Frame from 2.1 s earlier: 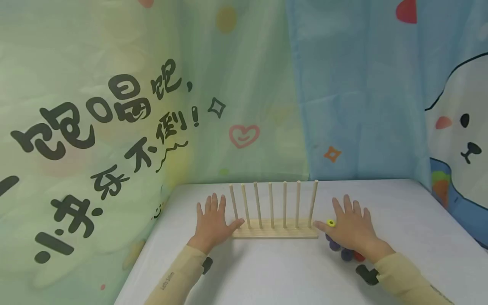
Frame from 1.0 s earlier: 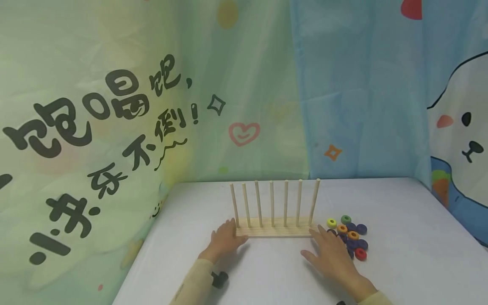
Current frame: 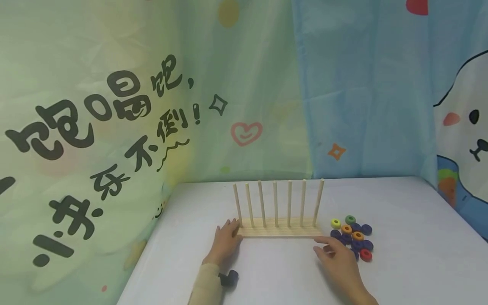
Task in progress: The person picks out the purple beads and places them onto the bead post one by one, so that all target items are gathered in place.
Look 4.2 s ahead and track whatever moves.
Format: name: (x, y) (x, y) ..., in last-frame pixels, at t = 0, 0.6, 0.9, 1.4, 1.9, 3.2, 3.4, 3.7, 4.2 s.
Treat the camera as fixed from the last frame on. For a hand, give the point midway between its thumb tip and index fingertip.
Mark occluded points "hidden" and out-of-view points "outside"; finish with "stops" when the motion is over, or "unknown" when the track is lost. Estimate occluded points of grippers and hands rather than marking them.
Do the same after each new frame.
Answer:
purple bead: (355, 254) (355, 254) (355, 254) (352, 254) (345, 254) (327, 250) (321, 250) (316, 247) (311, 242)
right hand: (319, 240) (346, 239) (351, 242) (357, 248) (347, 249) (328, 246) (323, 246) (318, 244) (313, 238)

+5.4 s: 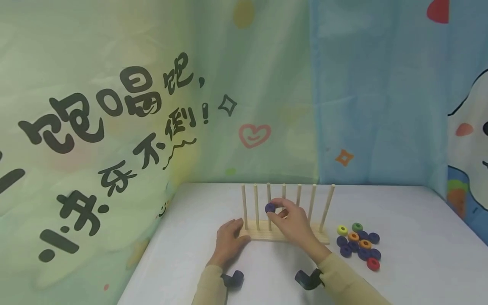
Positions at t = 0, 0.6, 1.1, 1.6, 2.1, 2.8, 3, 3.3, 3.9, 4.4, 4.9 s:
purple bead: (271, 208) (260, 199) (253, 191) (248, 184) (244, 181) (243, 183) (243, 186) (243, 187) (246, 227) stops
right hand: (274, 206) (265, 198) (258, 190) (253, 183) (250, 179) (249, 182) (249, 184) (249, 186) (251, 185) (259, 195) (272, 217)

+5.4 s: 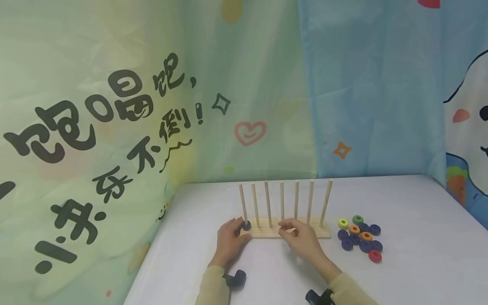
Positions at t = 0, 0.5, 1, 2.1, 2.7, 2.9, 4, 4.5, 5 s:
purple bead: (347, 244) (347, 244) (347, 244) (347, 244) (347, 244) (347, 246) (342, 248) (328, 246) (321, 246)
right hand: (284, 225) (297, 234) (308, 238) (341, 238) (349, 239) (349, 239) (344, 246) (330, 242) (323, 241)

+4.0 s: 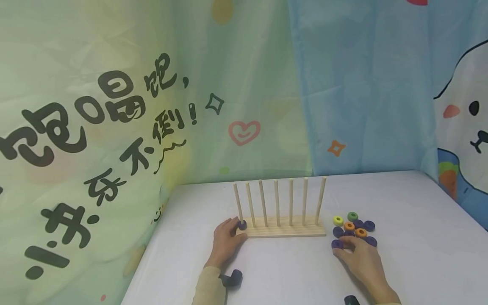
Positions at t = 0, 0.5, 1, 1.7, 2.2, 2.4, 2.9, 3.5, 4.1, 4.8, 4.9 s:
purple bead: (337, 244) (323, 243) (316, 242) (307, 236) (302, 227) (299, 223) (291, 215) (284, 204) (277, 196) (263, 186) (260, 185)
right hand: (339, 242) (326, 238) (319, 237) (310, 231) (305, 224) (302, 220) (295, 212) (288, 203) (281, 195) (268, 184) (266, 183)

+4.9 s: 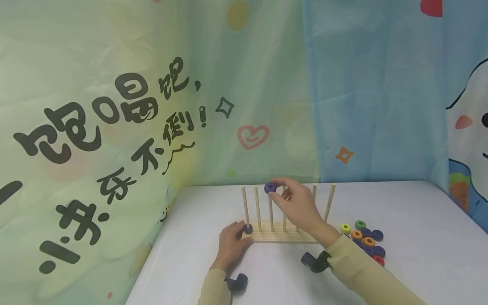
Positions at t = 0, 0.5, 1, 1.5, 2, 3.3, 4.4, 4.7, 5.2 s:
purple bead: (271, 188) (264, 184) (254, 184) (249, 184) (245, 184) (244, 188) (248, 224) stops
right hand: (275, 187) (269, 183) (259, 184) (255, 184) (250, 183) (249, 187) (254, 186) (260, 190) (271, 215)

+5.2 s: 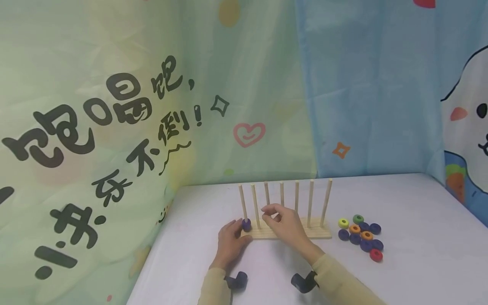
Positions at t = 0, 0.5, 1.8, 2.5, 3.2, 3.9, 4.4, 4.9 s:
purple bead: (344, 235) (344, 235) (344, 235) (344, 235) (343, 234) (336, 239) stops
right hand: (269, 211) (281, 225) (313, 233) (338, 229) (348, 230) (339, 236) stops

